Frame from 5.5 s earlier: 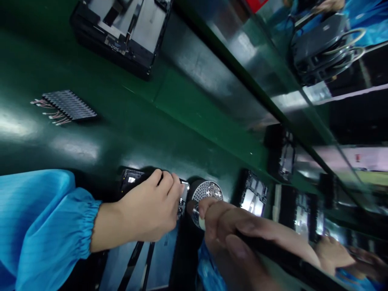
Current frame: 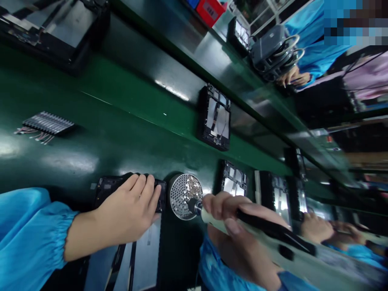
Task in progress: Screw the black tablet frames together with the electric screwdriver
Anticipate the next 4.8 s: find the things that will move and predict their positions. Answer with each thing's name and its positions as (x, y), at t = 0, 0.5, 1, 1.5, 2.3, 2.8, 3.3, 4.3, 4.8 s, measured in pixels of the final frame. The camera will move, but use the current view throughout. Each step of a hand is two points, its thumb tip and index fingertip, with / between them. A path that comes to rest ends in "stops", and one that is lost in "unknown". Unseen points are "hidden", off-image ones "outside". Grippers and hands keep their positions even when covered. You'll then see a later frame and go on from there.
white electric screwdriver: (285, 247) (237, 212) (229, 208) (285, 245) (275, 240) (272, 241) (272, 241) (271, 272) (238, 249)
left hand: (160, 210)/(159, 187) (160, 210)/(161, 186) (160, 210)/(160, 189) (160, 211)/(165, 189) (156, 208)/(160, 180) stops
right hand: (223, 214)/(243, 207) (192, 191)/(203, 182) (186, 190)/(195, 186) (230, 214)/(245, 204) (209, 209)/(219, 204) (208, 210)/(220, 202) (208, 209)/(220, 202) (202, 224)/(216, 213) (181, 213)/(190, 203)

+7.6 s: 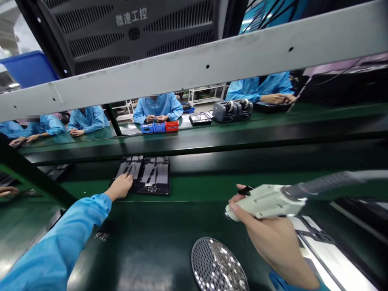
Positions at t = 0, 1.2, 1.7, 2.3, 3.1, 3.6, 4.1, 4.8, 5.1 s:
white electric screwdriver: (267, 203) (300, 211) (291, 207) (274, 206) (275, 207) (255, 279) (230, 271) (200, 255) (190, 248)
black tablet frame: (128, 171) (145, 189) stops
black tablet frame: (155, 175) outside outside stops
small black wired component: hidden hidden hidden (170, 215) (176, 224) hidden hidden hidden hidden
left hand: (134, 189)/(135, 181) outside (120, 227)/(117, 219) (177, 222)/(174, 215) (180, 250)/(184, 228) outside/(199, 276) outside/(200, 276) outside/(194, 272) outside/(194, 271)
right hand: (231, 203)/(237, 191) (251, 207)/(260, 197) (248, 209)/(255, 198) (236, 207)/(243, 200) (237, 210)/(245, 199) (224, 272)/(217, 252) (209, 267)/(202, 248) (194, 252)/(190, 238) (186, 251)/(178, 236)

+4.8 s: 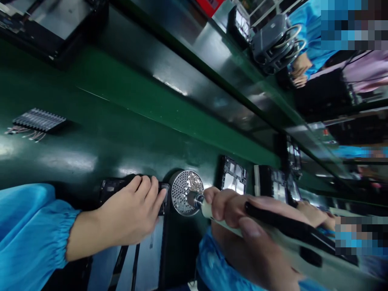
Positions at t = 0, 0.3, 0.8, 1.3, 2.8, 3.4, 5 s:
white electric screwdriver: (297, 251) (269, 230) (243, 221) (287, 235) (254, 262) (216, 242) outside
black tablet frame: (130, 238) (130, 238) (130, 238) (130, 238) (130, 238) (130, 238) (146, 71)
left hand: (158, 216)/(164, 191) (159, 215)/(165, 190) (160, 217)/(166, 191) (152, 214)/(162, 185) (156, 214)/(165, 188) (154, 211)/(167, 190) (140, 109)/(147, 94)
right hand: (238, 216)/(252, 203) (210, 203)/(217, 189) (206, 198)/(209, 193) (239, 212)/(251, 202) (197, 226)/(205, 216) (190, 223)/(193, 222) outside

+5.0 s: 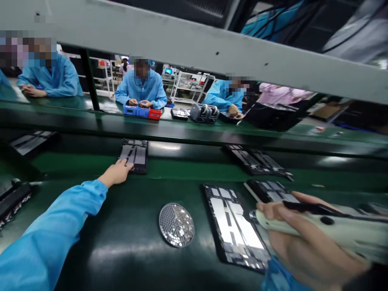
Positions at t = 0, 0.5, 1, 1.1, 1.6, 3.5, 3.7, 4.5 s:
white electric screwdriver: (321, 226) outside outside outside (377, 233) (205, 201) (218, 202) (225, 204)
black tablet frame: (134, 155) (119, 150) stops
black tablet frame: (233, 225) (235, 221) (229, 198) (229, 193) (204, 170) (121, 243) stops
small black wired component: hidden hidden hidden hidden hidden hidden (115, 198) (140, 195)
left hand: (130, 175)/(133, 167) (242, 281)/(240, 243) (231, 220)/(227, 207) (228, 207)/(224, 195) (187, 185)/(186, 177) unknown

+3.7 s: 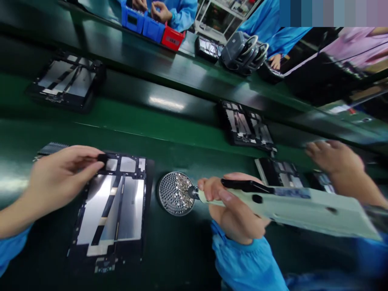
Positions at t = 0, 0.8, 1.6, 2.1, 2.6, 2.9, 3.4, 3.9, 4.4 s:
white electric screwdriver: (285, 206) (300, 214) (215, 190) (179, 176) (178, 176) (178, 177) (174, 178) (180, 181) (230, 211)
small black wired component: (103, 159) (137, 157) hidden hidden hidden hidden hidden hidden hidden
left hand: (98, 163)/(98, 154) (143, 173)/(145, 168) (144, 210)/(148, 189) (148, 207)/(149, 190) (148, 208)/(150, 190) (149, 208)/(151, 190) (148, 207)/(151, 190) (147, 206)/(150, 190) (148, 211)/(152, 194)
right hand: (221, 188)/(230, 177) (233, 190)/(243, 181) (177, 184)/(180, 169) (156, 175)/(153, 165) (155, 175)/(153, 165) (156, 176)/(154, 165) (153, 176)/(150, 167) (155, 177)/(155, 168) (188, 199)/(192, 185)

